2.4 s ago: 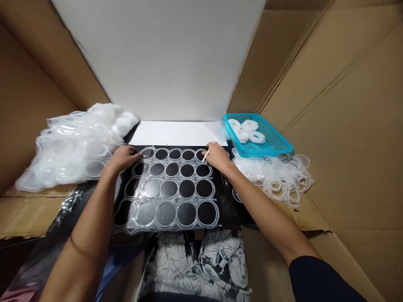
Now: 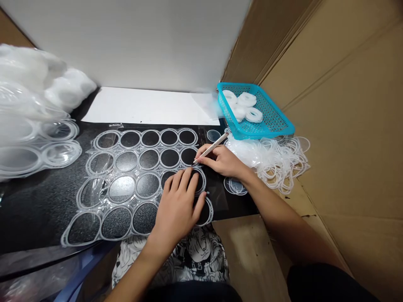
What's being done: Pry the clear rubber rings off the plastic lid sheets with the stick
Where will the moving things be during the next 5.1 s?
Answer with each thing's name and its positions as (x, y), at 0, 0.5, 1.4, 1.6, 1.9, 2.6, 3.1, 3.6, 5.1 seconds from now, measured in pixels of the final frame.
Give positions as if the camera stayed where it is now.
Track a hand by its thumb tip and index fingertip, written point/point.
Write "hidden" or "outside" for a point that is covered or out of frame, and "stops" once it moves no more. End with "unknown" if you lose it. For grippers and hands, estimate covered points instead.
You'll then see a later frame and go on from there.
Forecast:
white pry stick: (212, 148) (211, 147) (195, 133) (191, 96) (181, 124) (190, 150) (188, 175) (186, 154) (192, 166)
left hand: (202, 191)/(199, 175) (202, 191)/(198, 175) (203, 191)/(200, 174) (203, 191)/(199, 175) (199, 195)/(200, 182) (186, 197)/(181, 179) (187, 196)/(180, 175) (184, 196)/(182, 182) (183, 195)/(181, 181)
right hand: (196, 159)/(196, 160) (196, 159)/(196, 160) (191, 132)/(183, 132) (184, 101)/(181, 104) (169, 135)/(167, 138) (174, 163)/(170, 166) (173, 172)/(165, 171) (171, 166)/(167, 170) (177, 172)/(170, 174)

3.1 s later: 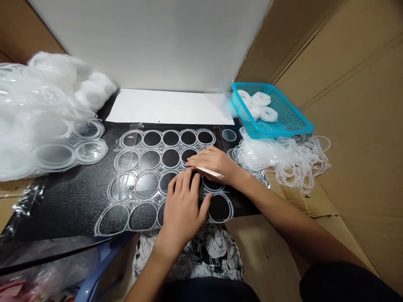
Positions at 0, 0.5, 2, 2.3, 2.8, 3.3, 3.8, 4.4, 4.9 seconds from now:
white pry stick: (208, 172) (207, 151) (213, 163) (203, 166) (211, 146) (216, 150) (216, 150) (214, 177) (200, 147)
left hand: (208, 192)/(200, 172) (205, 192)/(203, 178) (205, 191)/(202, 178) (206, 193)/(205, 180) stops
right hand: (194, 169)/(186, 168) (193, 163)/(188, 167) (199, 169)/(191, 171) (196, 157)/(186, 156) (195, 164)/(190, 167) (199, 165)/(194, 167) (199, 164)/(194, 167) (201, 170)/(191, 168) (198, 144)/(187, 144)

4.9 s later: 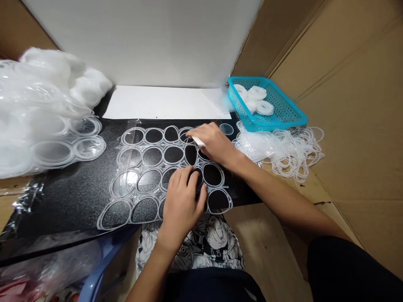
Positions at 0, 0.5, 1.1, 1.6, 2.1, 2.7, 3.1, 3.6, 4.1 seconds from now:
white pry stick: (198, 141) (191, 93) (192, 146) (191, 171) (172, 155) (197, 150) (191, 149) (195, 150) (186, 171)
left hand: (203, 184)/(202, 174) (204, 185)/(204, 177) (188, 191)/(185, 175) (188, 189)/(181, 170) (188, 187)/(181, 172) (185, 192)/(182, 176) (184, 191)/(180, 174) stops
right hand: (196, 138)/(185, 138) (178, 109)/(173, 112) (176, 161)/(170, 163) (175, 168)/(169, 170) (164, 151)/(161, 156) (181, 162)/(174, 163) (175, 161)/(169, 163) (178, 162)/(173, 165) (176, 164)/(170, 163)

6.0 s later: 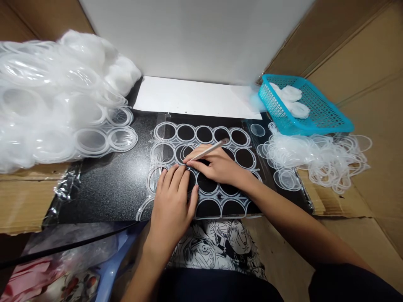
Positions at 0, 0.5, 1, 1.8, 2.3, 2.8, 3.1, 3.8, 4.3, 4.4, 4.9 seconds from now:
white pry stick: (208, 151) (202, 161) (205, 147) (193, 169) (200, 145) (204, 142) (276, 137) (396, 174) outside outside outside
clear rubber ring: (184, 154) (184, 154) (184, 154) (184, 154) (184, 154) (186, 157) (231, 159) (325, 186) (306, 186) (302, 186) (280, 186)
left hand: (195, 186)/(194, 171) (196, 185)/(194, 170) (195, 187)/(194, 176) (196, 184)/(192, 170) (196, 185)/(194, 175) (195, 186)/(195, 176) (187, 186)/(190, 180) (256, 145)/(254, 138) (279, 133)/(271, 132) (292, 115)/(285, 118) (267, 163)/(295, 156)
right hand: (188, 162)/(182, 165) (187, 164)/(181, 166) (188, 161)/(183, 166) (187, 163)/(181, 160) (184, 160)/(180, 164) (186, 151)/(179, 154) (244, 143)/(235, 143) (344, 176)/(311, 173) (371, 88)/(352, 97) (382, 108)/(346, 118) (344, 174)/(325, 170)

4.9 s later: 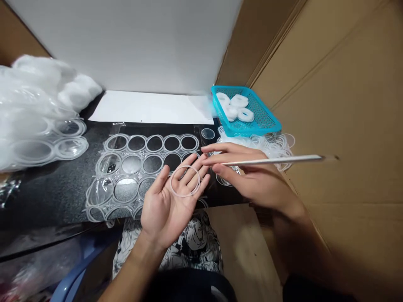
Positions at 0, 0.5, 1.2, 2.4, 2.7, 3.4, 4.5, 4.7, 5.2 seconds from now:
white pry stick: (274, 160) (254, 210) (241, 230) (264, 105) (253, 106) (199, 137) (135, 155) (133, 150) (134, 155)
clear rubber ring: (185, 180) (176, 189) (169, 201) (253, 106) hidden hidden hidden hidden hidden
left hand: (170, 161)/(199, 154) (159, 171)/(190, 160) (136, 178)/(183, 166) (171, 196)/(174, 188) (166, 192)/(172, 186) (160, 221)/(161, 204) (123, 197)/(126, 187) (124, 197)/(127, 185) (125, 196)/(127, 183)
right hand: (214, 165)/(200, 163) (220, 190)/(211, 181) (216, 193)/(207, 183) (258, 103)/(253, 100) (253, 108)/(249, 107) (190, 138)/(191, 129) (115, 170)/(110, 173) (118, 163)/(116, 168) (119, 170)/(120, 171)

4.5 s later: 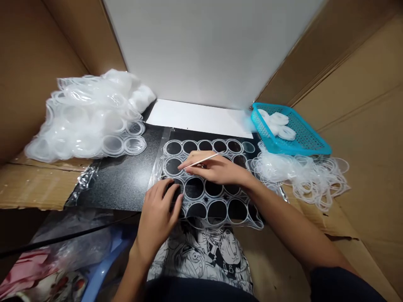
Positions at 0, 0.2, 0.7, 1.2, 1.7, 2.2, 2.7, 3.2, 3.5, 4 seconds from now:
white pry stick: (203, 159) (192, 154) (192, 158) (195, 173) (266, 183) (254, 245) outside (273, 139) (245, 113) (246, 179)
clear plastic sheet of rings: (205, 180) (205, 180) (205, 180) (205, 180) (205, 180) (208, 179) (264, 212) (204, 155) (200, 154) (204, 152)
left hand: (180, 195)/(182, 186) (180, 196)/(182, 184) (180, 194)/(181, 183) (181, 195)/(180, 183) (181, 183)/(183, 173) (236, 141)/(233, 135) (219, 114)/(212, 115) (179, 119)/(177, 122) (173, 122)/(171, 122) (187, 188)/(190, 177)
right hand: (186, 170)/(179, 172) (179, 163)/(175, 168) (178, 170)/(178, 171) (180, 167)/(170, 166) (267, 176)/(265, 173) (247, 227)/(245, 226) outside/(401, 253) unknown

